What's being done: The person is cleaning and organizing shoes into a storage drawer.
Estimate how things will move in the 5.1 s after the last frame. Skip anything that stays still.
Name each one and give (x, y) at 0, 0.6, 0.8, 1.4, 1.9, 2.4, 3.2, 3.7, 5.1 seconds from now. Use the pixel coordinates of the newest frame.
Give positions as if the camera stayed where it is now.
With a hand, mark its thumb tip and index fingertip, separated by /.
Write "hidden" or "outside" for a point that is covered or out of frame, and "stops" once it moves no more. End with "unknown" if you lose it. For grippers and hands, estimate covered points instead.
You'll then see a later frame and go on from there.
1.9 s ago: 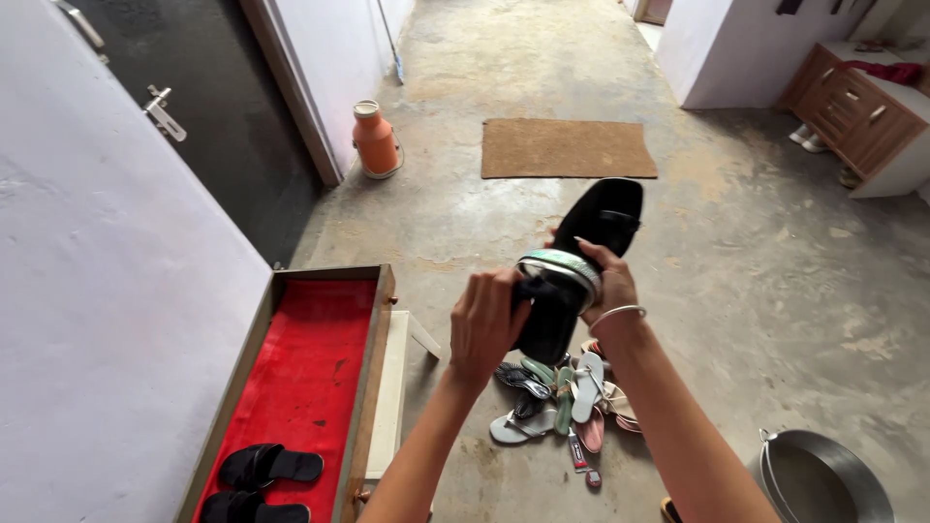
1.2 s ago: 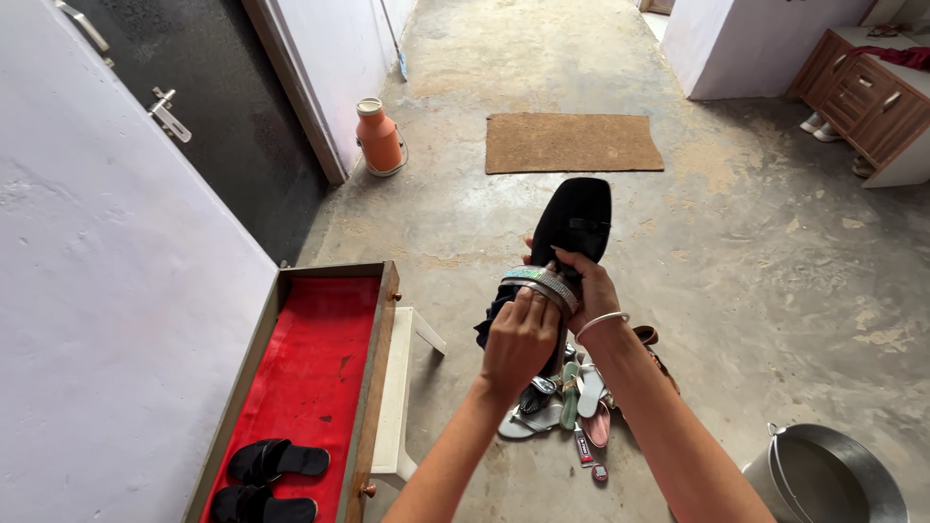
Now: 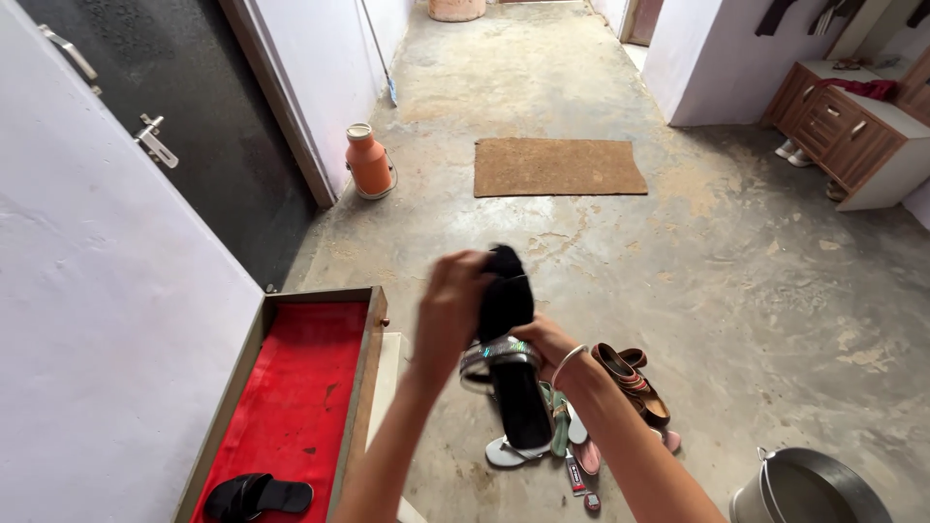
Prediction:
black sandal with silver strap: (510, 356) (515, 382) (514, 381) (507, 365) (455, 369) (411, 358) (383, 375) (371, 380) (336, 380)
dark navy cloth: (498, 270) (448, 308) (438, 312) (412, 285) (363, 379) (313, 394) (308, 494) (311, 496) (290, 495)
wooden drawer with red lining: (295, 414) (295, 414) (295, 414) (295, 414) (295, 414) (295, 414) (278, 416) (279, 406) (256, 400)
left hand: (485, 275)/(482, 256) (516, 290)/(515, 278) (507, 283)/(505, 271) (426, 263)/(418, 257) (353, 330)/(344, 344) (316, 373)/(303, 383) (344, 447)/(323, 443) (330, 458)/(326, 448) (305, 455)/(302, 450)
right hand: (504, 334)/(495, 321) (498, 348)/(487, 324) (499, 350)/(489, 329) (504, 356)/(473, 334) (444, 347)/(417, 346) (393, 337)/(380, 343) (370, 359)/(367, 364) (358, 364)/(355, 370) (321, 369)/(320, 375)

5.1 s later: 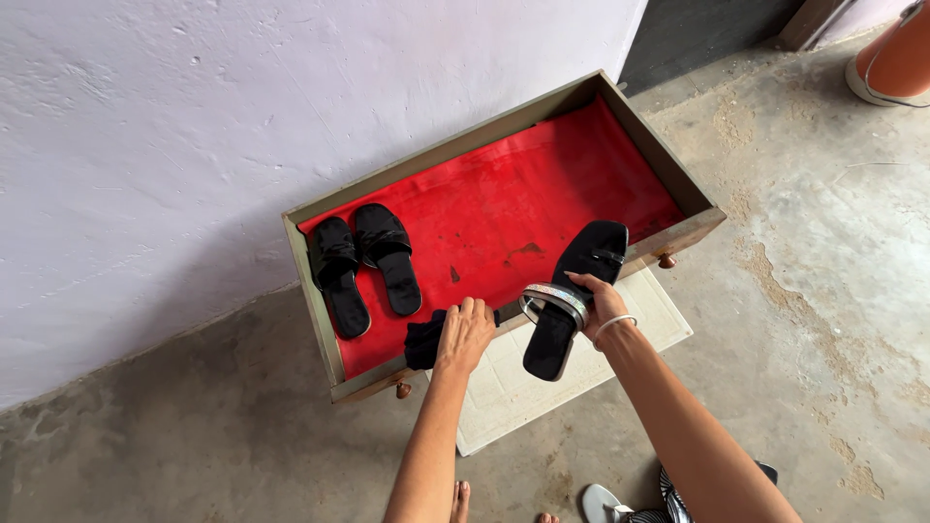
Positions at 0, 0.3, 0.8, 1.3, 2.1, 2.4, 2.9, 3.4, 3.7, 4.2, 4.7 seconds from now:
black sandal with silver strap: (573, 301) (571, 300) (570, 298) (573, 300) (566, 301) (572, 315) (602, 348) (552, 361) (596, 339) (583, 350) (560, 343)
dark navy cloth: (433, 338) (430, 337) (429, 334) (426, 339) (425, 333) (423, 332) (453, 299) (522, 300) (534, 251) (531, 309) (538, 315)
wooden drawer with red lining: (494, 232) (495, 230) (498, 223) (501, 228) (496, 225) (490, 227) (485, 253) stops
left hand: (476, 322)/(478, 315) (474, 321)/(478, 314) (472, 315)/(474, 310) (472, 314)/(472, 309) (473, 307)/(471, 306) (485, 315)/(470, 303) (472, 271)/(449, 272) (606, 265)/(588, 256) (554, 234)/(539, 224) (542, 275)/(529, 279) (552, 287)/(539, 288)
right hand: (575, 272)/(566, 274) (573, 272)/(564, 274) (570, 270)/(561, 274) (573, 273)/(564, 275) (569, 277)/(556, 274) (572, 290)/(563, 291) (613, 311)/(585, 305) (595, 285)/(550, 285) (623, 295)/(590, 292) (603, 335)/(605, 337) (574, 335)/(578, 333)

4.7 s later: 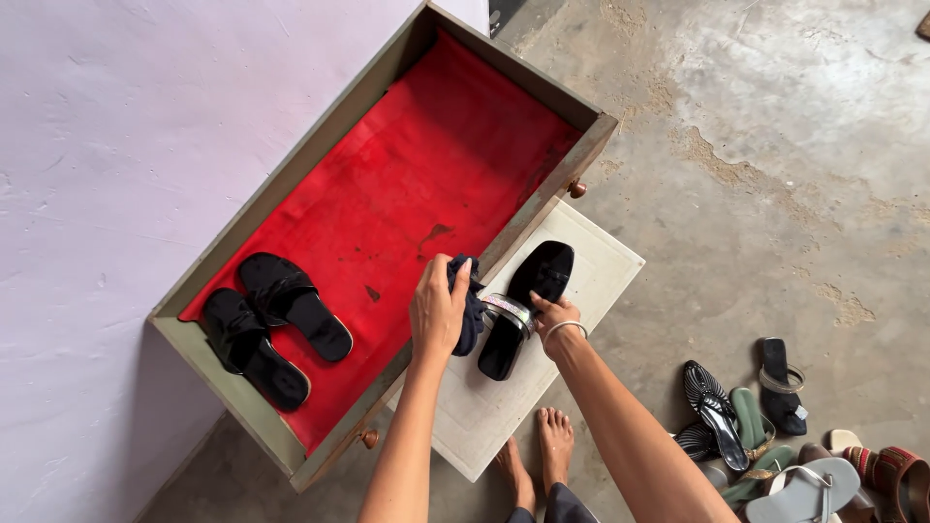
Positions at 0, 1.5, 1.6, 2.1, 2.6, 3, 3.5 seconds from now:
black sandal with silver strap: (522, 309) hidden hidden (504, 377) stops
dark navy cloth: (465, 305) (575, 297) (575, 305) (577, 295) (662, 393) outside outside
left hand: (466, 262)/(453, 269) (530, 243)/(521, 240) (527, 247)/(523, 243) (404, 248)/(425, 238) (389, 262)/(415, 249) (479, 305)/(501, 296) (539, 368)/(558, 353)
right hand: (534, 294)/(538, 289) (581, 320)/(555, 237) (578, 322)/(557, 244) (613, 303)/(607, 257) (718, 416)/(716, 339) outside/(903, 499) outside

